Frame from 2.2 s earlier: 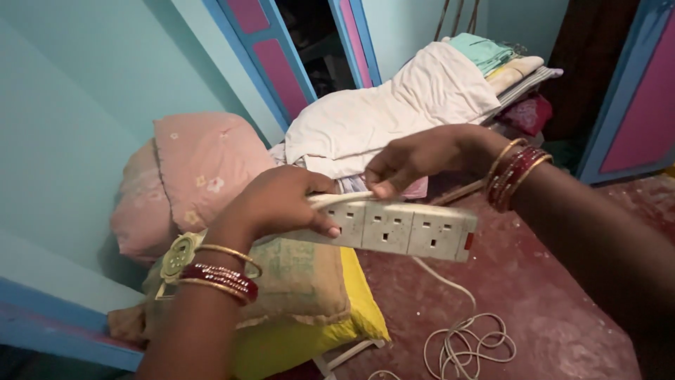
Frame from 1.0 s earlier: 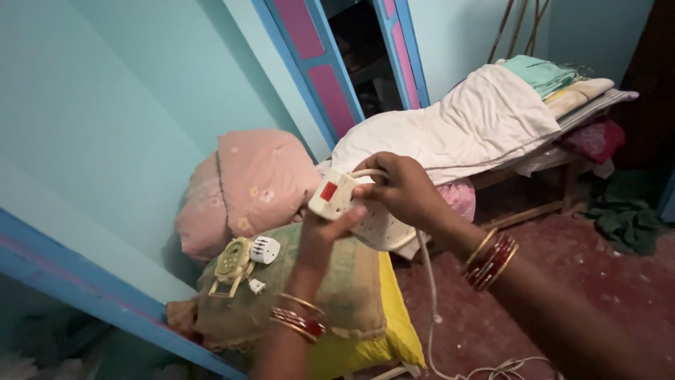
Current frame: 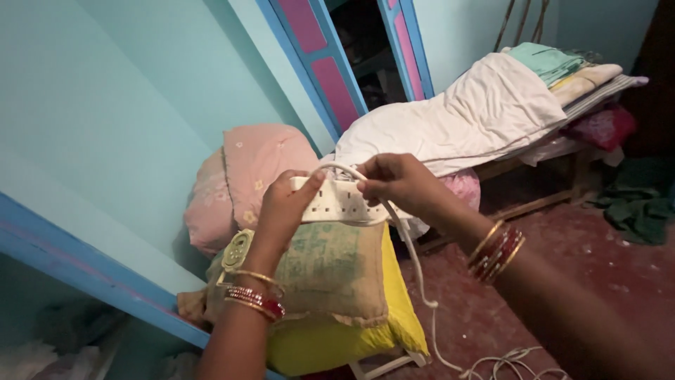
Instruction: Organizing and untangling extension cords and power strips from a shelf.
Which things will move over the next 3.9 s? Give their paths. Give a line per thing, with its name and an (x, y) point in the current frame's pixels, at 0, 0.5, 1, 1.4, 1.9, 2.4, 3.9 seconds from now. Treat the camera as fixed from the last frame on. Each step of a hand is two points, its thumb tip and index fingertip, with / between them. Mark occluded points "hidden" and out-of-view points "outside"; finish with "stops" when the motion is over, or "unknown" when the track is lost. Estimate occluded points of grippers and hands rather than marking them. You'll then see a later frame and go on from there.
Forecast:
white power strip with cord: (341, 202) (313, 189) (319, 208) (340, 192) (357, 185) (312, 127) (119, 209)
left hand: (324, 178)/(318, 183) (233, 202)/(246, 197) (240, 234)/(260, 226) (318, 253)/(344, 249) (342, 231)/(370, 233) (384, 158)/(302, 128) (56, 205)/(68, 149)
right hand: (359, 186)/(356, 182) (386, 206)/(392, 197) (382, 204)/(383, 154) (366, 169)/(369, 103) (353, 141)/(362, 85) (306, 133)/(293, 91) (223, 182)/(164, 200)

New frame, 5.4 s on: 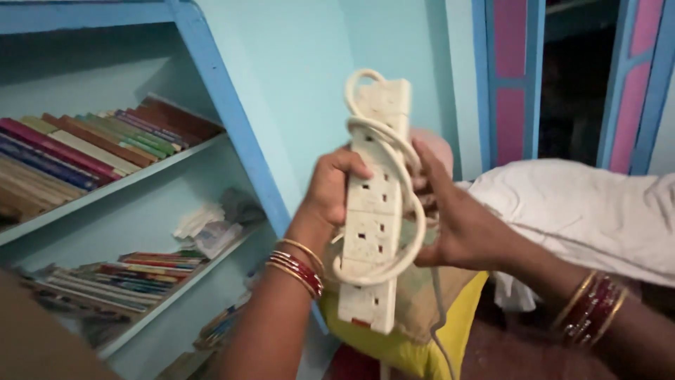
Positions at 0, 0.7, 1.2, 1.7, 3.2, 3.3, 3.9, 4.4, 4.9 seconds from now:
white power strip with cord: (377, 203) (436, 170) (434, 152) (462, 155) (542, 160) (549, 161) (470, 195) (407, 218) (300, 291)
left hand: (361, 169)/(389, 140) (422, 127)/(447, 151) (438, 171)/(446, 126) (465, 132)/(469, 121) (526, 209)/(481, 106) (526, 197)/(497, 102) (475, 194)/(476, 161) (394, 193)/(409, 179) (263, 262)/(288, 247)
right hand: (407, 257)/(410, 148) (447, 195)/(433, 173) (451, 172)/(437, 171) (477, 215)/(491, 161) (549, 186)/(549, 181) (548, 183)/(545, 172) (496, 142)/(481, 111) (425, 161)/(417, 152) (317, 235)/(290, 253)

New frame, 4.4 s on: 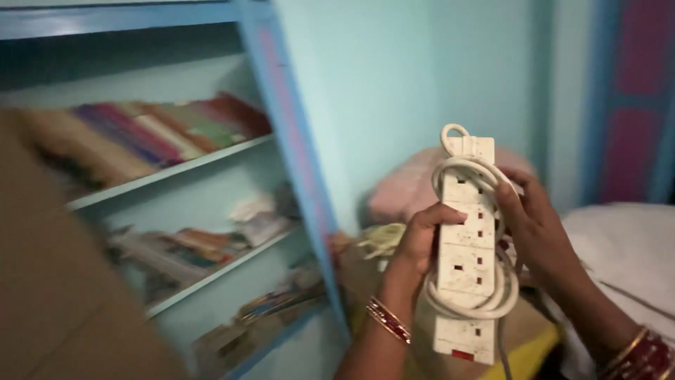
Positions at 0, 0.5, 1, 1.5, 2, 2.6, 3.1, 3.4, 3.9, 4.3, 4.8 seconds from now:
white power strip with cord: (467, 245) (342, 290) (330, 300) (388, 276) (429, 274) (546, 277) outside outside outside outside (646, 361)
left hand: (458, 215)/(479, 204) (313, 253)/(339, 246) (301, 250)/(314, 263) (416, 302)/(395, 237) (421, 260)/(454, 235) (517, 224)/(534, 221) outside outside outside outside outside/(634, 299)
right hand: (499, 187)/(494, 176) (368, 240)/(340, 252) (327, 266)/(321, 257) (378, 220)/(380, 232) (410, 204)/(433, 206) (494, 340)/(623, 248) outside outside (618, 374)/outside outside outside

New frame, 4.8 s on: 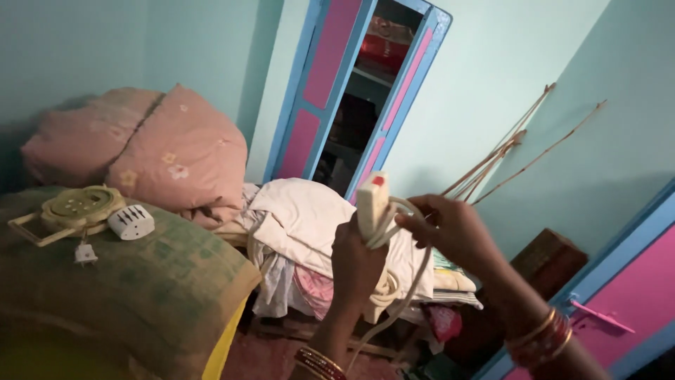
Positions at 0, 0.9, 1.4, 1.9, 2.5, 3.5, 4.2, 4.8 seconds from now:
white power strip with cord: (377, 237) (340, 235) (356, 229) (476, 217) (574, 285) (491, 271) (491, 280) (493, 307)
left hand: (387, 238)/(373, 207) (356, 231)/(339, 210) (342, 231)/(314, 195) (414, 283)/(402, 258) (525, 331)/(504, 308) (475, 343)/(468, 295) (493, 334)/(513, 286) (479, 361)/(496, 260)
right hand: (403, 229)/(405, 217) (342, 270)/(355, 224) (345, 290)/(359, 202) (515, 231)/(464, 192) (620, 285)/(559, 234) (481, 294)/(457, 277) (498, 291)/(456, 279) (522, 315)/(469, 279)

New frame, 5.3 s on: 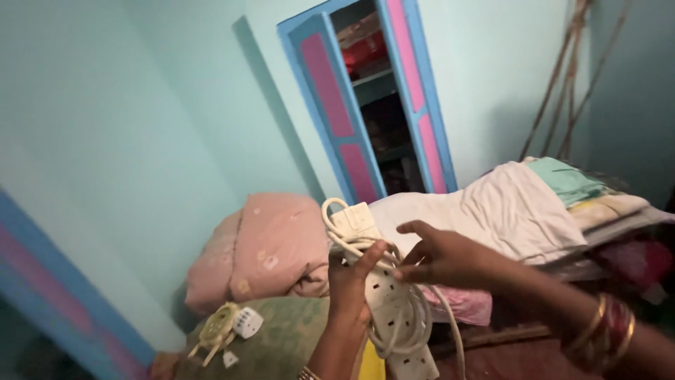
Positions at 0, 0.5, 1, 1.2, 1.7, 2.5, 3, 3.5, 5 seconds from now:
white power strip with cord: (385, 290) (374, 302) (383, 286) (392, 256) (451, 204) (375, 237) (384, 264) (315, 294) (291, 319)
left hand: (379, 245)/(366, 232) (313, 258)/(340, 251) (345, 255)/(383, 248) (347, 207)/(391, 210) (436, 224)/(441, 208) (378, 254)/(380, 231) (377, 270)/(396, 261) (311, 300)/(316, 290) (278, 352)/(269, 338)
right hand: (396, 264)/(396, 238) (411, 276)/(395, 261) (408, 284)/(398, 259) (412, 260)/(398, 234) (440, 241)/(462, 195) (438, 299)/(380, 221) (435, 292)/(384, 239) (348, 326)/(319, 296) (303, 345)/(296, 318)

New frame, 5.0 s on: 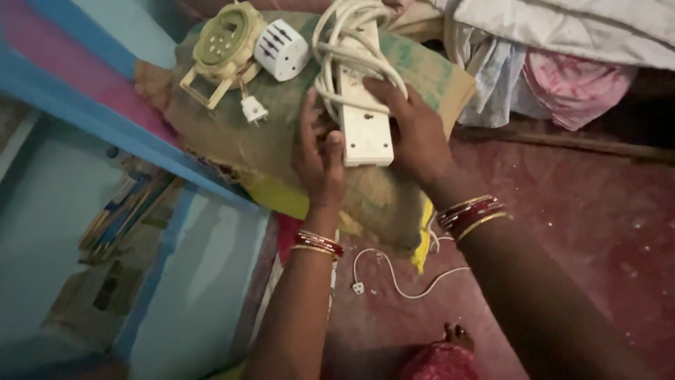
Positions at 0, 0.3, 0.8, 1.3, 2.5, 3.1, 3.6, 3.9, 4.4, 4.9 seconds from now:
white power strip with cord: (361, 79) (357, 78) (366, 74) (368, 70) (339, 66) (278, 59) (264, 84) (274, 42) (350, 9) outside
left hand: (335, 134)/(312, 97) (335, 131)/(331, 98) (345, 143)/(329, 97) (393, 152)/(352, 103) (313, 74)/(283, 45) outside outside outside outside (292, 12)/(376, 10)
right hand: (368, 127)/(369, 80) (386, 130)/(373, 73) (395, 124)/(383, 74) (390, 136)/(383, 78) (392, 70)/(389, 35) (307, 60)/(299, 30) (244, 117)/(243, 68) (257, 97)/(283, 60) (356, 10)/outside unknown

